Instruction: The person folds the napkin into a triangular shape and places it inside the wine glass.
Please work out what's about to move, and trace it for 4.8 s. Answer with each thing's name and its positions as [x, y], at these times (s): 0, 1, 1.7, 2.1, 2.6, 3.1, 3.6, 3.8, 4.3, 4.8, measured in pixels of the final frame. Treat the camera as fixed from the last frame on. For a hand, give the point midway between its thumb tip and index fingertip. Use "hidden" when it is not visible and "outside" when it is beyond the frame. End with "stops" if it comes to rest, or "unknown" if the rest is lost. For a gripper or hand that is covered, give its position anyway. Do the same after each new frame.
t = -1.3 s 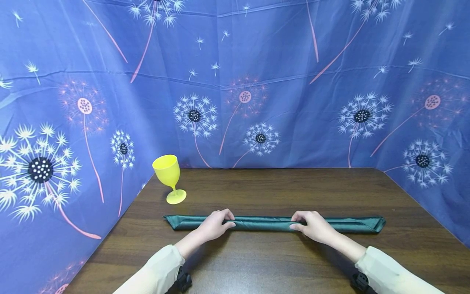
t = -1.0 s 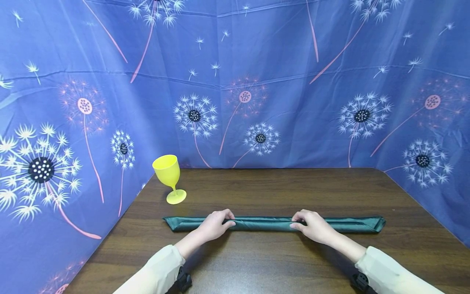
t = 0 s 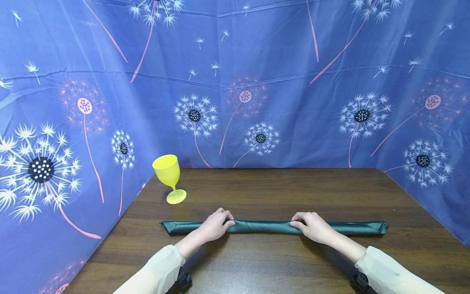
right hand: [297, 225] [297, 226] [296, 227] [296, 227] [295, 226] [291, 227] [284, 228] [283, 228] [278, 230] [279, 231]

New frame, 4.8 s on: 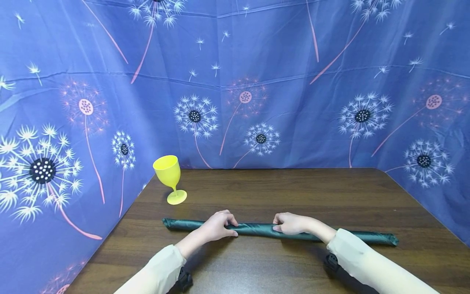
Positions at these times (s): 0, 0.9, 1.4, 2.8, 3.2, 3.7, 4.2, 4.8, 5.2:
dark green satin napkin: [265, 230] [266, 228] [265, 216] [264, 178] [264, 172] [264, 165] [270, 160] [270, 169] [265, 179]
right hand: [280, 232] [281, 231] [277, 219] [276, 184] [275, 180] [275, 173] [277, 163] [277, 154] [273, 153]

